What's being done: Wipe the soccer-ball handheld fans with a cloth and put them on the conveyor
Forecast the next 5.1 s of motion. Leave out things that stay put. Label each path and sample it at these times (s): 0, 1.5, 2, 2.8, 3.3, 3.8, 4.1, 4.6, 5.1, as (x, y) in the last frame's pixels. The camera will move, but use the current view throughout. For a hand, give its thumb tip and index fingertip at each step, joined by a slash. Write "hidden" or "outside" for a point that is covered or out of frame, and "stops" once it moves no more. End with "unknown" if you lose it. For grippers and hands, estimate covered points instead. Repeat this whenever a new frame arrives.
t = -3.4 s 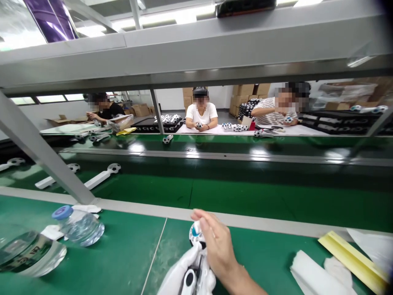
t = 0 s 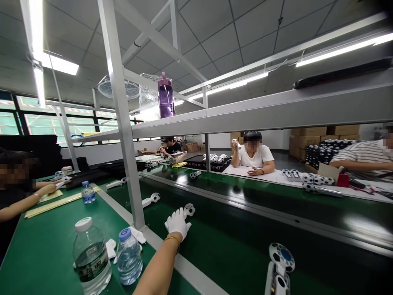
soccer-ball handheld fan: (183, 216) hidden hidden outside outside outside outside outside outside

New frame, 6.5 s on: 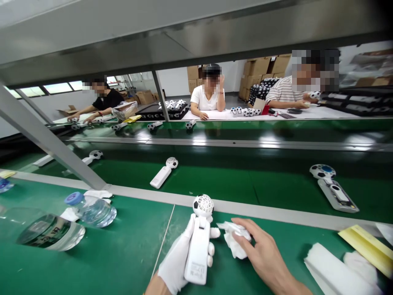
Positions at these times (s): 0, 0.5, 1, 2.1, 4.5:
soccer-ball handheld fan: (200, 239) (202, 244) (205, 248) (205, 235) (209, 256)
crumpled white cloth: (235, 238) (212, 234) (226, 202) (250, 276) outside
white sponge block: (332, 271) (332, 271) (332, 271) (332, 271) (218, 238)
right hand: (236, 231)/(232, 224) (212, 228)/(207, 232) (227, 196)/(225, 197) outside/(249, 251) (227, 250)/(222, 259)

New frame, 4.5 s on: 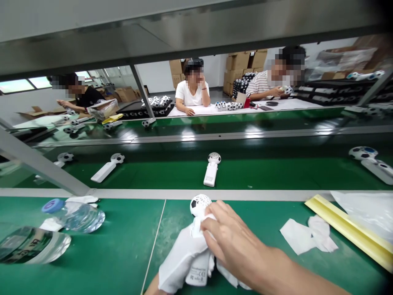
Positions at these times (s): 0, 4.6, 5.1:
soccer-ball handheld fan: (199, 240) (273, 160) (273, 160)
soccer-ball handheld fan: (212, 170) (229, 230) (221, 233)
crumpled white cloth: (232, 275) (243, 217) (225, 209)
white sponge block: (206, 223) (321, 240) (321, 240)
left hand: (212, 237)/(214, 229) (229, 236)/(232, 240) (228, 231)/(236, 245)
right hand: (214, 231)/(210, 240) (215, 202)/(207, 206) (221, 201)/(212, 191)

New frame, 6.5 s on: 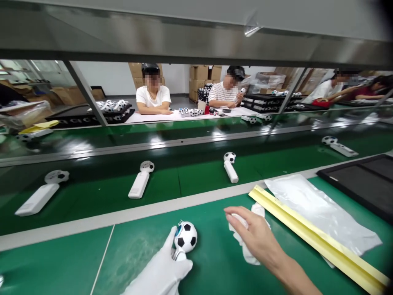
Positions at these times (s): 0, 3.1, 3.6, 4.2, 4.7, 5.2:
soccer-ball handheld fan: (181, 256) hidden (168, 270) (178, 269) (153, 257) (157, 259)
crumpled white cloth: (246, 238) hidden (268, 257) (198, 244) (206, 220) (177, 229)
white sponge block: hidden (197, 233) (253, 225) (257, 234) stops
right hand: (232, 218)/(228, 213) (211, 245)/(191, 237) (248, 226)/(245, 209) (173, 222)/(168, 226) (198, 199)/(196, 193) (169, 203)/(161, 199)

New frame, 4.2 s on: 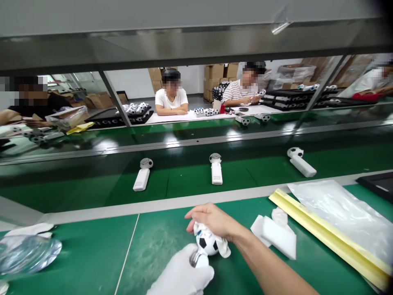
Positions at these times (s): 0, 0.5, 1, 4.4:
soccer-ball handheld fan: (200, 258) (179, 243) (182, 246) (221, 169)
crumpled white cloth: (216, 239) (223, 218) (197, 222) (206, 225)
left hand: (217, 266)/(205, 265) (187, 235)/(197, 239) (190, 227)/(198, 229) unknown
right hand: (192, 216)/(187, 220) (215, 196)/(213, 191) (189, 198)/(181, 194) (178, 210)/(171, 216)

